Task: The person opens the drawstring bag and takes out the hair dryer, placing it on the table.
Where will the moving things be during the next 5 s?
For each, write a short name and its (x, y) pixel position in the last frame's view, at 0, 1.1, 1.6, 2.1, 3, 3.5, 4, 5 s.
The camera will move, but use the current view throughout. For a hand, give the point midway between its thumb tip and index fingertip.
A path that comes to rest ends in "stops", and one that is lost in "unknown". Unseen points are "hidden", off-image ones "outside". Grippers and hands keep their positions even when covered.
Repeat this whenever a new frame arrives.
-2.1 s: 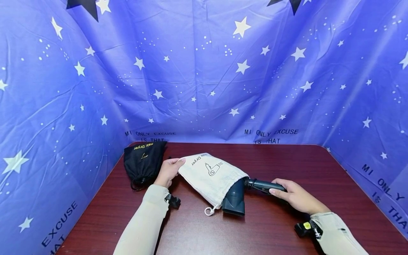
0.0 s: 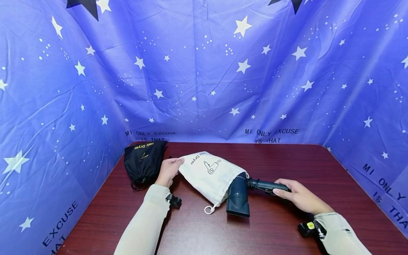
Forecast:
dark teal hair dryer: (254, 184) (259, 181) (263, 179) (271, 175) (290, 161) (308, 157) (321, 156) (322, 156)
left hand: (189, 160) (189, 160) (189, 160) (190, 161) (192, 163) (193, 163) (193, 164) (195, 170)
right hand: (279, 191) (285, 189) (289, 188) (297, 186) (315, 177) (333, 174) (345, 171) (347, 170)

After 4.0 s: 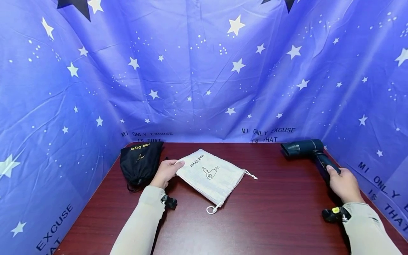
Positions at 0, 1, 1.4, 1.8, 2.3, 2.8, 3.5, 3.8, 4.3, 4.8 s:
white drawstring bag: (210, 176) (213, 178) (211, 178) (212, 179) (212, 179) (212, 179) (212, 179) (212, 179) (213, 179) (219, 180)
left hand: (189, 164) (191, 170) (185, 172) (188, 173) (202, 176) (205, 175) (207, 184) (207, 185) (208, 184) (214, 184)
right hand: (341, 170) (343, 169) (343, 172) (313, 165) (261, 170) (231, 179) (222, 190) (222, 190) (224, 190) (231, 190)

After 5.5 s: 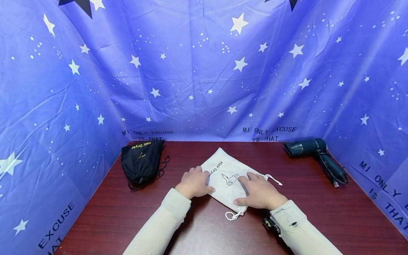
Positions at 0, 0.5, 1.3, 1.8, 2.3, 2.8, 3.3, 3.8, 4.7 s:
white drawstring bag: (229, 179) (240, 180) (253, 180) (261, 180) (265, 180) (270, 180) (276, 179) (282, 178) (288, 177)
left hand: (217, 184) (222, 188) (228, 188) (230, 189) (229, 192) (229, 193) (229, 193) (227, 190) (220, 189)
right hand: (242, 191) (253, 192) (267, 192) (275, 193) (280, 194) (285, 193) (292, 192) (297, 191) (302, 189)

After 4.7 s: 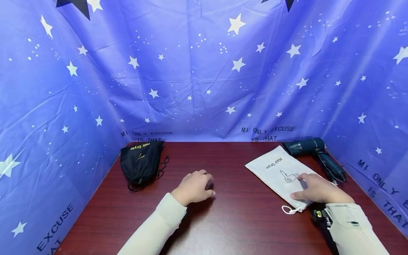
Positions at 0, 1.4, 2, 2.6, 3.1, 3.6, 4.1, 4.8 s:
left hand: (219, 189) (191, 180) (179, 172) (168, 167) (159, 162) (155, 158) (152, 160) (153, 163)
right hand: (301, 188) (248, 183) (235, 181) (222, 177) (208, 177) (199, 178) (191, 177) (187, 180)

